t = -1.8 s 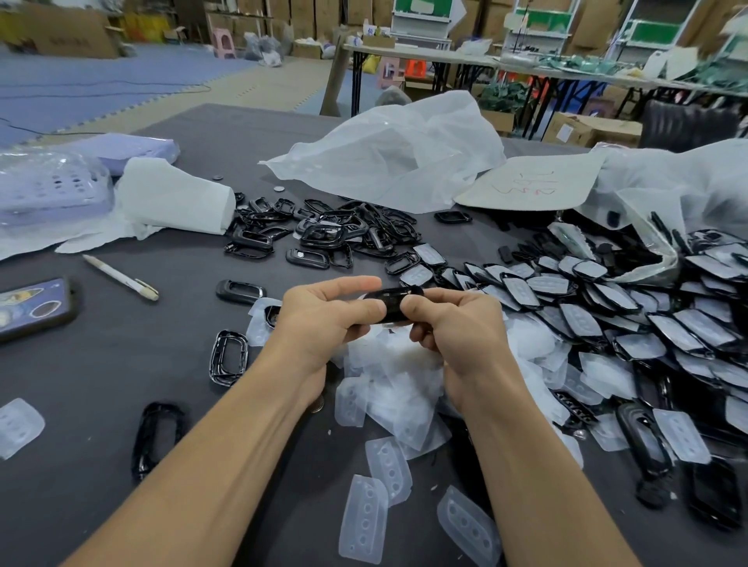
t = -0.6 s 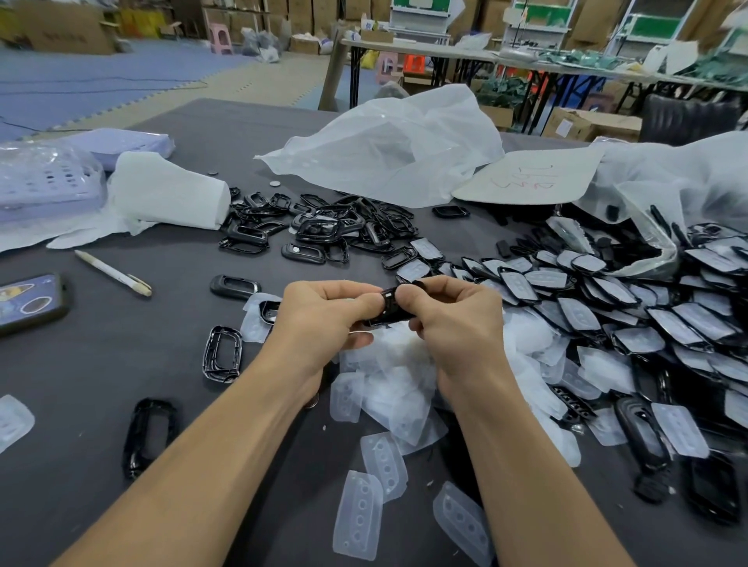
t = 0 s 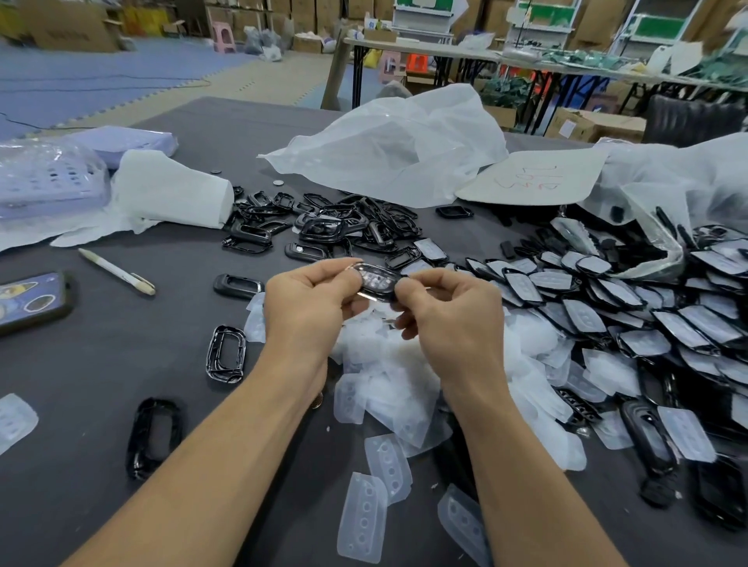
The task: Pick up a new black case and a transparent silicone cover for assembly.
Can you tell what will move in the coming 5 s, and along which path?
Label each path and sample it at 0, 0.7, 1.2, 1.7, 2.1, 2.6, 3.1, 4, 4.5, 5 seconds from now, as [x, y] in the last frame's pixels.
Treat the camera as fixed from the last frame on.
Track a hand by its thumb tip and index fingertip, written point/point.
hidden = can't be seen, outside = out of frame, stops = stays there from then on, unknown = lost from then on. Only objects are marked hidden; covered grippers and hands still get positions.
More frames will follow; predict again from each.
black key fob case: [376, 282] [370, 291] [368, 291] [380, 340] [390, 333] [373, 328] [391, 318] [381, 319] [394, 310] [393, 314]
transparent silicone cover: hidden hidden hidden hidden [410, 302] [430, 286] [400, 275] [388, 303] [390, 304] [390, 309]
left hand: [357, 279]/[366, 270] [348, 282]/[356, 265] [346, 278]/[356, 261] [370, 319]/[399, 279] [375, 316]/[397, 304] [362, 307]/[378, 267] [377, 305]/[390, 300] [374, 292]/[379, 283] [370, 290]/[394, 285] [365, 292]/[390, 285]
right hand: [402, 285]/[400, 289] [426, 273]/[422, 288] [419, 270]/[432, 285] [415, 277]/[424, 316] [420, 267]/[417, 292] [453, 248]/[440, 280] [439, 240]/[421, 273] [393, 309]/[397, 307] [394, 292]/[397, 303] [393, 298]/[400, 310]

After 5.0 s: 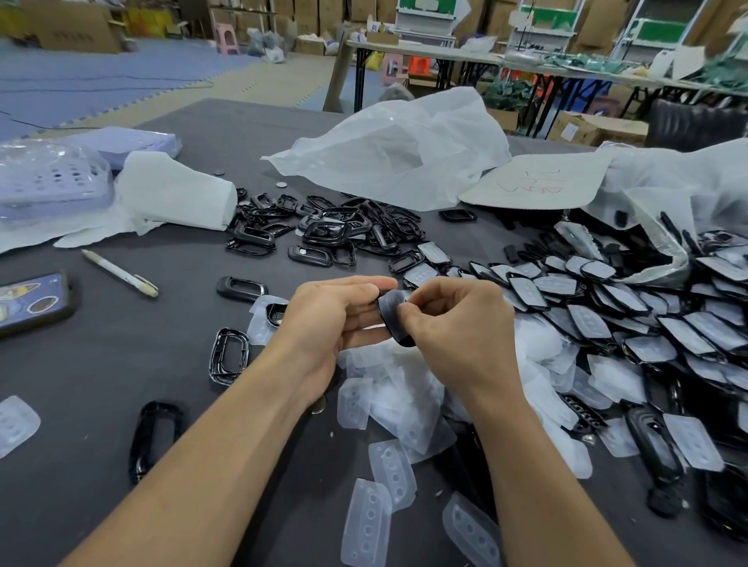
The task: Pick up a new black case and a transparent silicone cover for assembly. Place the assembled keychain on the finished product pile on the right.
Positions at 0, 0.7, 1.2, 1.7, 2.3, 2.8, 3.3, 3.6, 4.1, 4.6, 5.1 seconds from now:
black key fob case: [397, 318] [398, 303] [397, 304] [399, 313] [395, 311] [402, 303] [405, 308] [394, 304] hidden hidden hidden
black key fob case: [406, 262] [406, 262] [406, 262] [406, 262] [406, 262] [406, 262] [406, 262] [406, 262] [406, 262] [393, 255] [374, 270]
left hand: [369, 295]/[394, 288] [372, 311]/[395, 280] [382, 297]/[388, 291] [393, 288]/[397, 281] [387, 287]/[399, 280] [383, 306]/[401, 294] [393, 304]/[406, 292] [382, 306]/[398, 297] [334, 275]/[347, 263] [281, 289]/[298, 287] [267, 304]/[288, 268]
right hand: [398, 301]/[404, 314] [404, 293]/[402, 303] [401, 302]/[403, 303] [397, 300]/[390, 305] [399, 298]/[387, 291] [410, 312]/[399, 289] [425, 303]/[405, 295] [401, 324]/[396, 284] [486, 288]/[559, 252] [392, 282]/[390, 271] [405, 271]/[368, 253]

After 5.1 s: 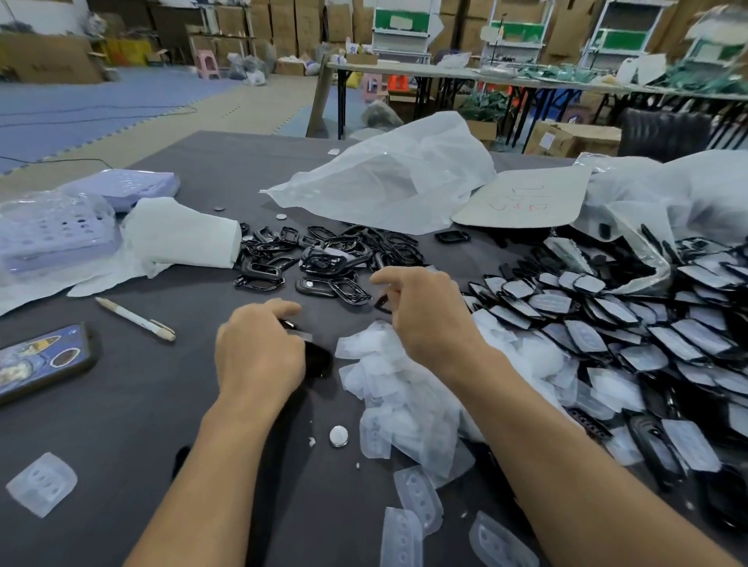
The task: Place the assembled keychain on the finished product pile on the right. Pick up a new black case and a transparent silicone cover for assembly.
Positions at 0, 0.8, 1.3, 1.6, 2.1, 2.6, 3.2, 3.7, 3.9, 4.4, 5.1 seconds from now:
black key fob case: [383, 303] [395, 327] [391, 335] [395, 327] [415, 346] [419, 346] [427, 346] [423, 346] [424, 346] [426, 338] [404, 326]
small black button insert: hidden hidden [496, 268] [452, 301] [427, 332] [429, 332] [428, 342] [422, 343] [423, 343] [424, 336] [402, 322]
left hand: [282, 340]/[298, 303] [379, 315]/[395, 313] [377, 341]/[395, 318] [381, 338]/[391, 312] [402, 330]/[409, 326] [391, 336]/[411, 328] [408, 334]/[424, 328] [406, 334]/[411, 319] [409, 334]/[413, 316] [403, 325]/[406, 309] [404, 328]/[419, 334]
right hand: [412, 301]/[375, 285] [516, 273]/[512, 263] [511, 273]/[493, 266] [455, 307]/[440, 294] [432, 343]/[427, 327] [442, 344]/[432, 324] [426, 340]/[419, 330] [425, 337]/[436, 319] [425, 336]/[435, 323] [428, 341]/[429, 330] [419, 328]/[415, 338]

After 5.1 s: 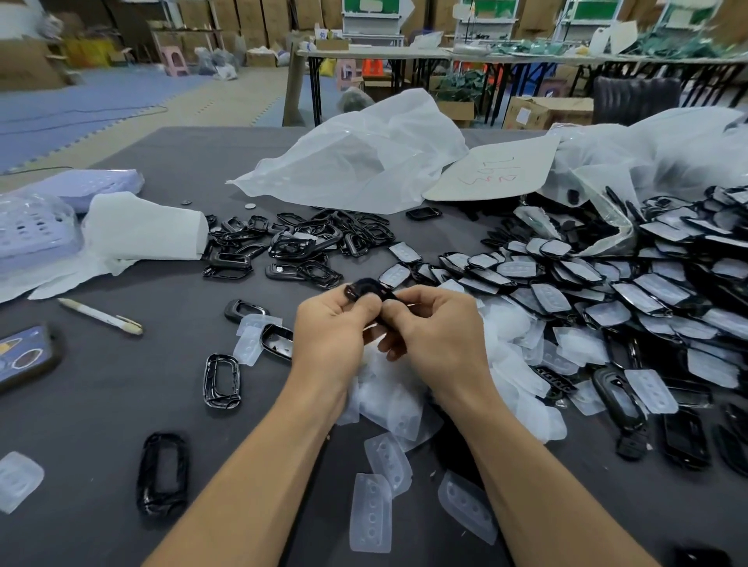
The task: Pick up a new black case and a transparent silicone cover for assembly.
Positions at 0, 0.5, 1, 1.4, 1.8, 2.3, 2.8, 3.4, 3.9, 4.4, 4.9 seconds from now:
black key fob case: [369, 298] [328, 294] [304, 286] [312, 293] [356, 317] [348, 315] [348, 314] [327, 293] [349, 309] [341, 313] [347, 309]
small black button insert: [369, 296] [328, 294] [305, 286] [313, 293] [357, 317] [349, 315] [349, 314] [328, 293] [351, 309] [342, 313] [349, 309]
transparent silicone cover: hidden hidden hidden [376, 310] [388, 300] [376, 293] [376, 302] [360, 294] [384, 305] [380, 300] [381, 288]
left hand: [372, 302]/[387, 306] [324, 294]/[335, 294] [297, 280]/[310, 279] [308, 287]/[322, 286] [357, 311]/[376, 298] [351, 308]/[362, 311] [352, 307]/[375, 286] [331, 282]/[349, 273] [359, 300]/[374, 293] [349, 307]/[373, 292] [353, 302]/[366, 298]
right hand: [386, 300]/[382, 309] [389, 322]/[383, 317] [358, 336]/[349, 328] [381, 302]/[372, 302] [405, 283]/[395, 285] [381, 300]/[385, 291] [392, 301]/[380, 296] [380, 280]/[380, 319] [393, 305]/[394, 291] [400, 293]/[399, 283] [383, 298]/[384, 298]

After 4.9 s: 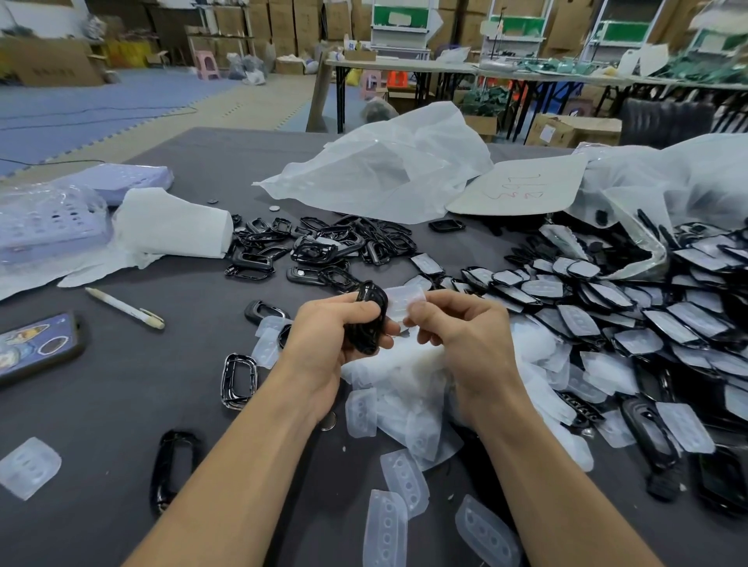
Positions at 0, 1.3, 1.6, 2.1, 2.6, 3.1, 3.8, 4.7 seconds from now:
black key fob case: [368, 318] [370, 318] [390, 322] [405, 333] [404, 329] [403, 331] [401, 325] [405, 313]
transparent silicone cover: [404, 299] [401, 321] [396, 337] [405, 328] [403, 320] [403, 328] [399, 324] [402, 313]
left hand: [374, 311]/[388, 308] [376, 312]/[378, 288] [398, 314]/[417, 300] [403, 321]/[426, 310] [404, 328]/[424, 309] [393, 312]/[408, 308] [390, 314]/[394, 292] [381, 324]/[397, 305]
right hand: [406, 310]/[407, 310] [413, 325]/[405, 318] [399, 318]/[404, 319] [411, 307]/[420, 316] [409, 306]/[417, 316] [405, 316]/[405, 318] [408, 321]/[397, 310] [414, 306]/[409, 299]

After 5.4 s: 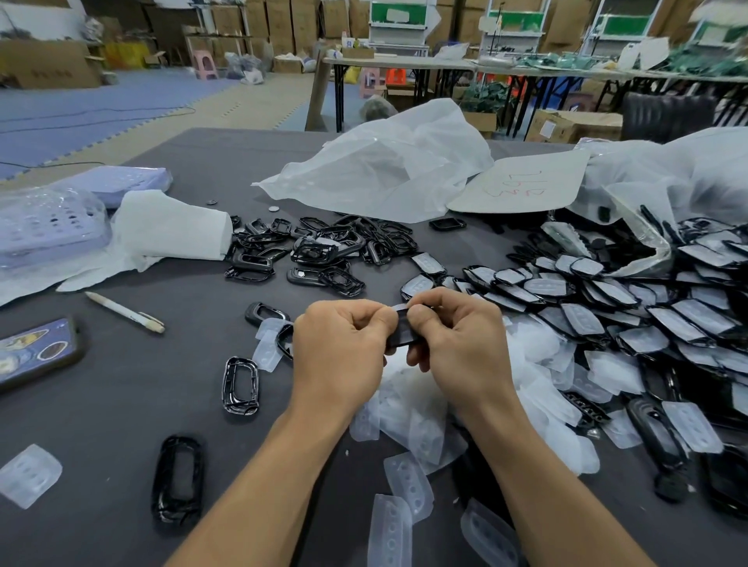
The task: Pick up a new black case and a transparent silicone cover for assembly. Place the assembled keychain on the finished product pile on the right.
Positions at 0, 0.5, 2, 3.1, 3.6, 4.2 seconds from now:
black key fob case: hidden hidden hidden [376, 305] [361, 294] [392, 309]
small black button insert: hidden hidden hidden hidden [457, 232] [408, 303]
left hand: [390, 306]/[407, 309] [381, 306]/[396, 315] [300, 324]/[318, 302] [359, 295]/[361, 290] [343, 284]/[344, 275] [383, 303]/[394, 279]
right hand: [413, 310]/[405, 315] [401, 340]/[394, 298] [373, 310]/[369, 284] [517, 255]/[521, 254] [462, 232]/[452, 234] [412, 299]/[417, 304]

